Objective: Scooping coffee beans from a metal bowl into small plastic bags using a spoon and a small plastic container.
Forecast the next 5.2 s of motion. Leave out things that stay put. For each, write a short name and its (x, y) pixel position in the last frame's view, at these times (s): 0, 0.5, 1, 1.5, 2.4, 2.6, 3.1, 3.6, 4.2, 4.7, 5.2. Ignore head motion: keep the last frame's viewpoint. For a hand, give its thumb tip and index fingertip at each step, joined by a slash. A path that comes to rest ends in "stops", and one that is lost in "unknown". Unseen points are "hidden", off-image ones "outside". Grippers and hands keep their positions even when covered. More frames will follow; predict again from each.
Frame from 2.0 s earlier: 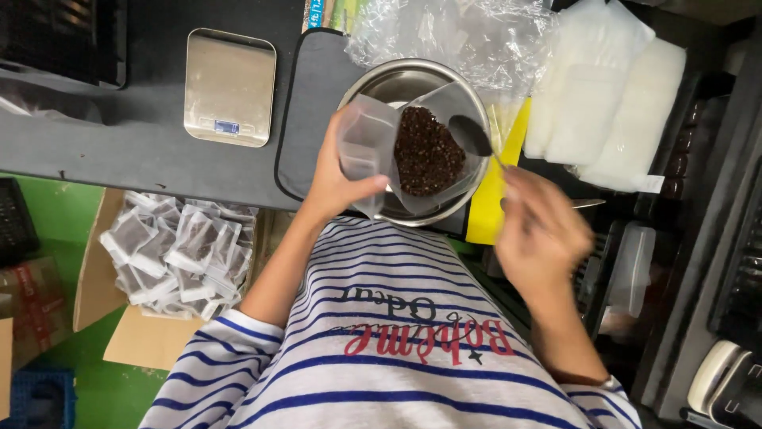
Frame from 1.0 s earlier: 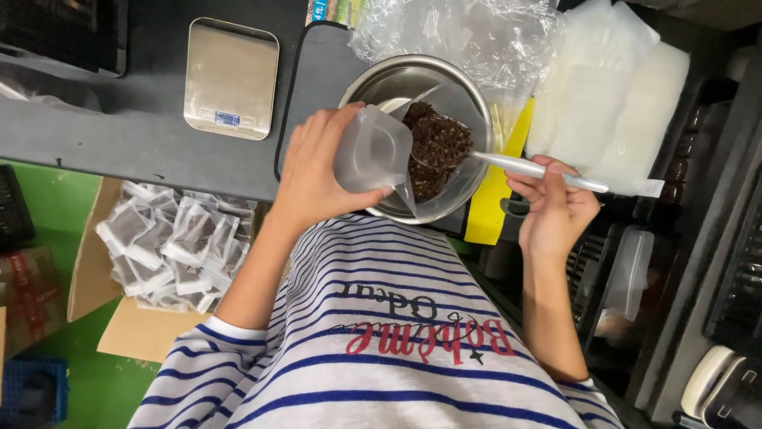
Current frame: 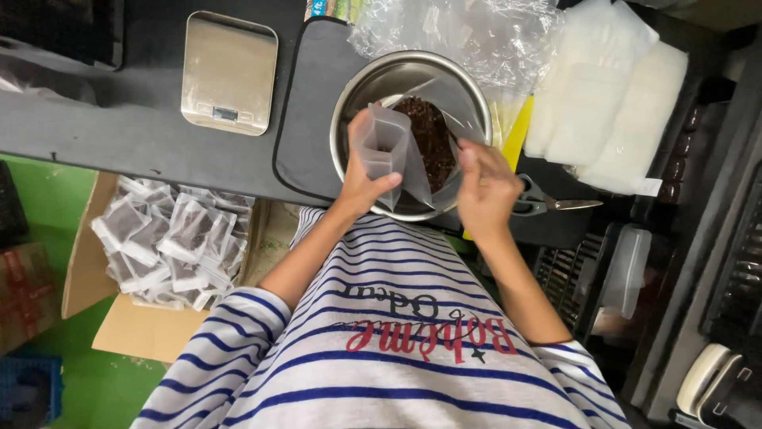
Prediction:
metal spoon: (458, 143) (497, 155) (542, 157) (460, 135) (552, 167) (503, 182) (528, 195) (513, 197) (498, 192) (487, 180) (486, 168)
small clear plastic pouch: (383, 148) (382, 151) (369, 135) (373, 143) (384, 139) (394, 131) (221, 64) (203, 47) (203, 47) (297, 76) (355, 127)
left hand: (408, 176)/(373, 109) (409, 192)/(374, 109) (405, 176)/(388, 84) (396, 177)/(366, 106) (422, 176)/(385, 88) (437, 164)/(384, 79) (266, 83)/(197, 43) (246, 70)/(121, 29) (245, 69)/(129, 21) (317, 107)/(273, 30) (380, 174)/(362, 78)
right hand: (467, 149)/(456, 147) (543, 156)/(525, 152) (605, 165)/(579, 162) (473, 148)/(464, 142) (607, 192)/(591, 184) (547, 247)/(540, 222) (569, 239)/(564, 216) (554, 234)/(550, 213) (539, 222)/(539, 203) (524, 231)/(522, 206) (544, 176)/(527, 170)

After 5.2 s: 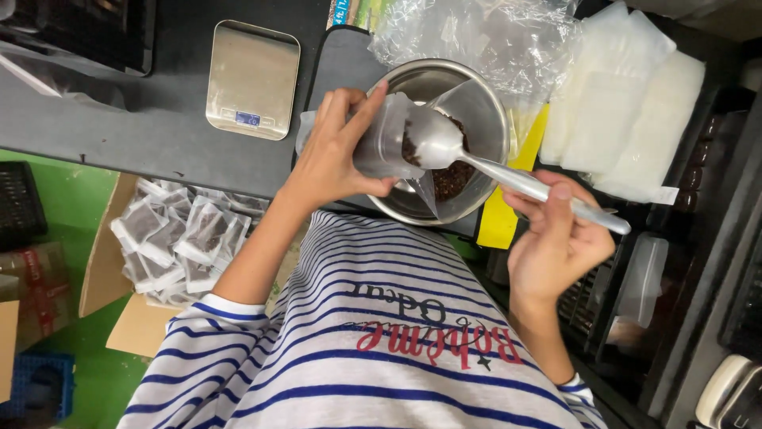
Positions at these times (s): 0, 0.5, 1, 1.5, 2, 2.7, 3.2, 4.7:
metal spoon: (506, 176) (541, 194) (496, 181) (472, 180) (489, 161) (484, 184) stops
small clear plastic pouch: (375, 135) (279, 79) (233, 61) (233, 61) (235, 57) (395, 154) (407, 144) (339, 204)
left hand: (398, 180)/(384, 88) (302, 107)/(258, 38) (264, 88)/(149, 46) (256, 87)/(144, 46) (267, 72)/(198, 28) (390, 164)/(359, 142) (409, 167)/(402, 125) (325, 230)/(323, 190)
right hand: (563, 185)/(545, 179) (581, 245)/(578, 223) (504, 210)/(525, 180) (499, 199)/(506, 190) (508, 177)/(545, 156) (388, 206)/(427, 129) (405, 185)/(436, 123) (373, 184)/(375, 190)

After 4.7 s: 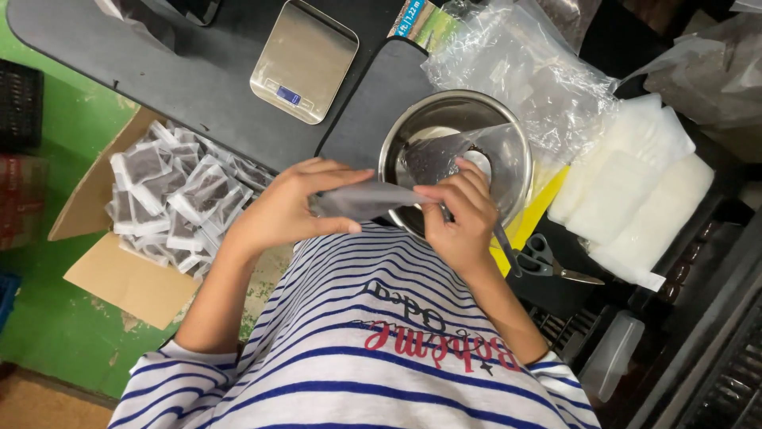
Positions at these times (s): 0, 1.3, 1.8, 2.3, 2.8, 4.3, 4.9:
small clear plastic pouch: (369, 200) (165, 33) stops
small clear plastic pouch: hidden hidden hidden hidden hidden (631, 188) (568, 109)
left hand: (359, 219)/(369, 182) (134, 101)/(128, 104) (107, 90)/(113, 90) (237, 39)/(241, 25) outside (359, 125)/(362, 119) (497, 86)/(497, 84)
right hand: (412, 190)/(413, 196) (389, 185)/(384, 175) (389, 181)/(385, 171) (399, 170)/(396, 160) (435, 174)/(433, 164) (603, 213)/(604, 219) (630, 114)/(624, 111)

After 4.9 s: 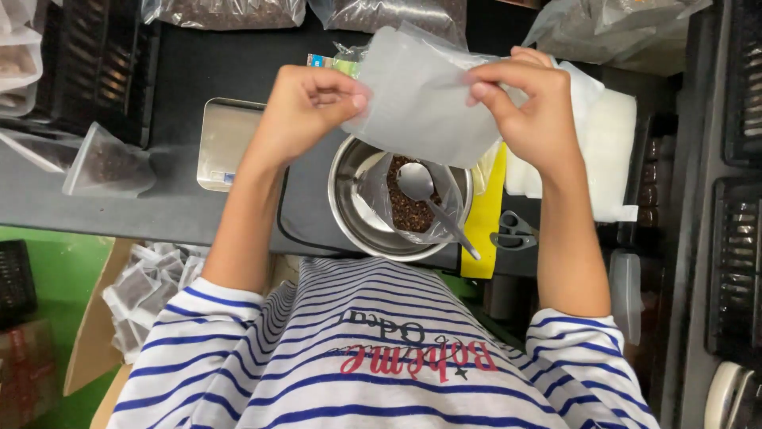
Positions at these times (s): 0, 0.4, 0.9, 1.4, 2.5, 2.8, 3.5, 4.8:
small clear plastic pouch: (426, 98) (391, 114) (377, 115) (353, 134) (297, 152) (296, 137) (338, 170) (345, 183)
left hand: (365, 103)/(365, 101) (361, 166)/(353, 158) (357, 166)/(348, 173) (333, 192)/(338, 183) (336, 179)/(331, 198) (323, 179)/(311, 202) (293, 194)/(271, 167) (269, 156)/(275, 162)
right hand: (472, 83)/(468, 82) (355, 176)/(370, 154) (358, 166)/(358, 146) (332, 220)/(338, 174) (368, 162)/(376, 187) (350, 177)/(347, 182) (376, 217)/(386, 198) (366, 226)/(381, 183)

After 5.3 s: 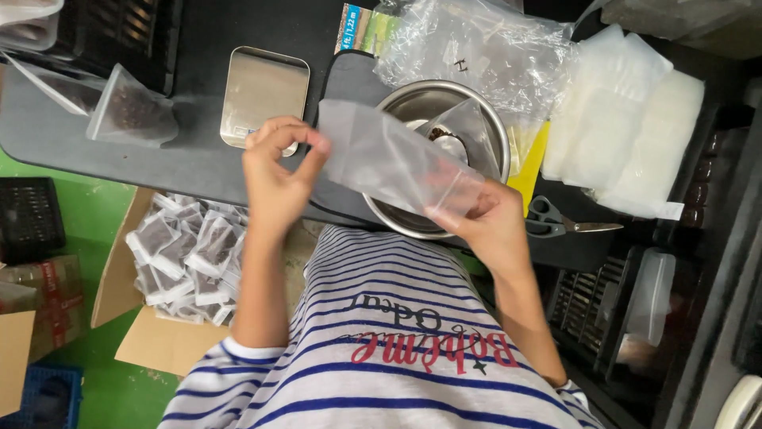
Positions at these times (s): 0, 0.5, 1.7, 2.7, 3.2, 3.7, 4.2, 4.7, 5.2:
metal spoon: (462, 164) (462, 164) (485, 180) (518, 177) (568, 176) (480, 156) (497, 181) (544, 179) (563, 198)
small clear plastic pouch: (396, 161) (371, 195) (409, 194) (350, 172) (406, 152) (387, 169) (405, 174) (380, 149) (410, 150)
left hand: (324, 141)/(321, 144) (398, 251)/(416, 171) (374, 157)/(411, 159) (368, 173)/(354, 133) (436, 195)/(431, 102) (408, 187)/(395, 133) (428, 179)/(402, 129) (410, 182)/(406, 108) (436, 191)/(413, 109)
right hand: (415, 209)/(436, 174) (419, 236)/(423, 199) (486, 181)/(478, 180) (563, 177)/(544, 178) (601, 170)/(573, 169) (479, 168)/(477, 161) (523, 177)/(503, 177) (589, 177)/(565, 182) (572, 213)/(559, 204)

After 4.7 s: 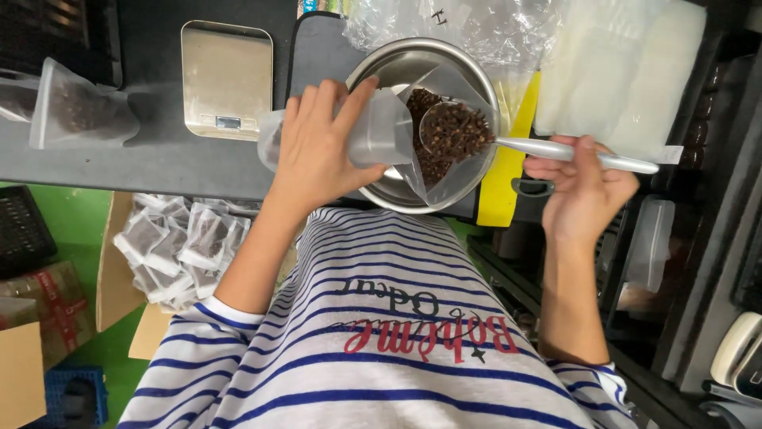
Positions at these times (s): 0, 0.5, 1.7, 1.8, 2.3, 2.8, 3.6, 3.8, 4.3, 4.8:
metal spoon: (533, 147) (552, 176) (540, 147) (559, 148) (507, 135) (470, 155) (555, 167) (544, 204) (531, 189) (438, 132)
small clear plastic pouch: (351, 131) (383, 128) (363, 132) (363, 132) (370, 148) (383, 152) (387, 136) (402, 129) (187, 77) (183, 72)
left hand: (388, 163)/(373, 81) (417, 171)/(382, 81) (398, 168)/(372, 86) (406, 168)/(381, 80) (394, 167)/(370, 106) (411, 165)/(379, 113) (443, 163)/(400, 75) (431, 163)/(381, 77) (221, 75)/(141, 52) (367, 130)/(361, 102)
right hand: (582, 138)/(557, 145) (566, 188)/(551, 177) (583, 137)/(558, 142) (605, 138)/(578, 144) (516, 141)/(505, 141) (483, 140)/(465, 144) (588, 167)/(564, 164) (568, 268)/(562, 235) (566, 208)/(553, 192) (436, 143)/(431, 133)

